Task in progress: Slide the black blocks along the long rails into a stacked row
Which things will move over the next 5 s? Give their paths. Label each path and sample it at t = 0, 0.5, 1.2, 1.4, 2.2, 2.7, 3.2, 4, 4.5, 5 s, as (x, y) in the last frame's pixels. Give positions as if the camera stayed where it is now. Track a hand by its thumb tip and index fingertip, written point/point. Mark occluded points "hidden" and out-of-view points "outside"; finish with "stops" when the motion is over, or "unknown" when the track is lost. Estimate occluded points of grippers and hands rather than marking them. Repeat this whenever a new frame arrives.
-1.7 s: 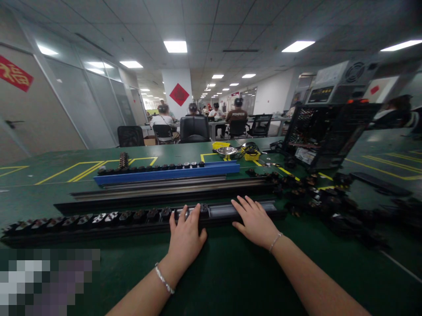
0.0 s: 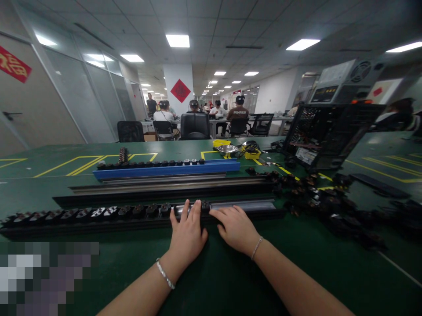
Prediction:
small black socket block: (206, 206) (207, 207) (210, 207) (211, 207) (216, 206) (219, 206) (222, 206) (227, 206) stops
right hand: (220, 226)/(209, 214) (221, 225)/(210, 214) (225, 224)/(214, 213) (226, 224)/(215, 213) (231, 223)/(219, 212) (234, 222)/(223, 212) (236, 221)/(227, 213) (237, 220)/(233, 215) (238, 219)/(235, 216) (239, 219)/(236, 216)

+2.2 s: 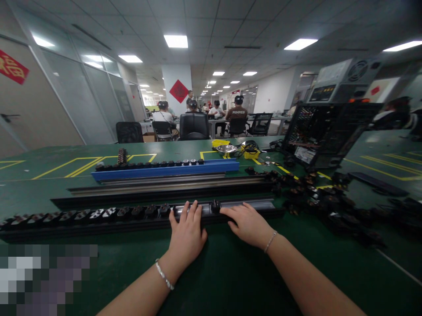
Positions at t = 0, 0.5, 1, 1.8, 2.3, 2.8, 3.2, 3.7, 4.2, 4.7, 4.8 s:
small black socket block: (215, 206) (218, 206) (221, 206) (226, 206) (228, 205) (229, 206) (231, 205) (234, 205) (236, 205) stops
right hand: (230, 223)/(219, 212) (233, 222)/(222, 212) (236, 221)/(226, 213) (236, 219)/(232, 215) (237, 219)/(234, 216) (239, 219)/(235, 216) (240, 218)/(238, 216) (241, 216)/(240, 216) (242, 214)/(243, 215) (232, 204)/(234, 199) (233, 204)/(233, 200)

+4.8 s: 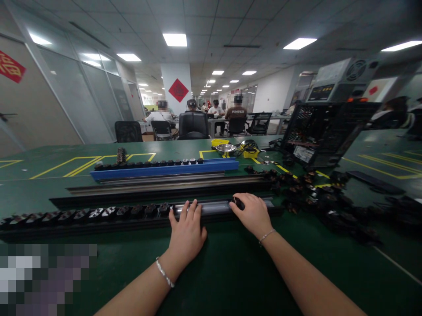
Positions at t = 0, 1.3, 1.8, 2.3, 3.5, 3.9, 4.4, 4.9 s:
small black socket block: (238, 203) (242, 202) (246, 201) (247, 201) (250, 199) (254, 199) (258, 199) (261, 198)
right hand: (232, 203)/(233, 199) (236, 203)/(236, 200) (241, 202)/(240, 199) (242, 202)/(242, 200) (246, 200)/(248, 195) (250, 199)/(251, 194) (254, 198)/(254, 194) (255, 198)/(258, 196)

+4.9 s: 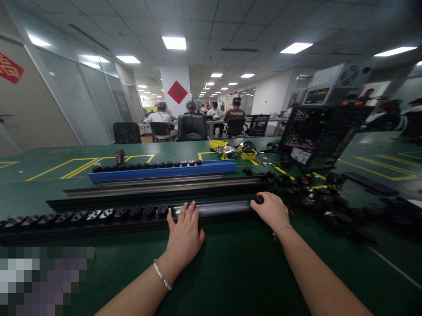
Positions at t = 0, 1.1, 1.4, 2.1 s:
small black socket block: (259, 199) (268, 198) stops
right hand: (253, 200)/(256, 198) (260, 199)/(265, 194) stops

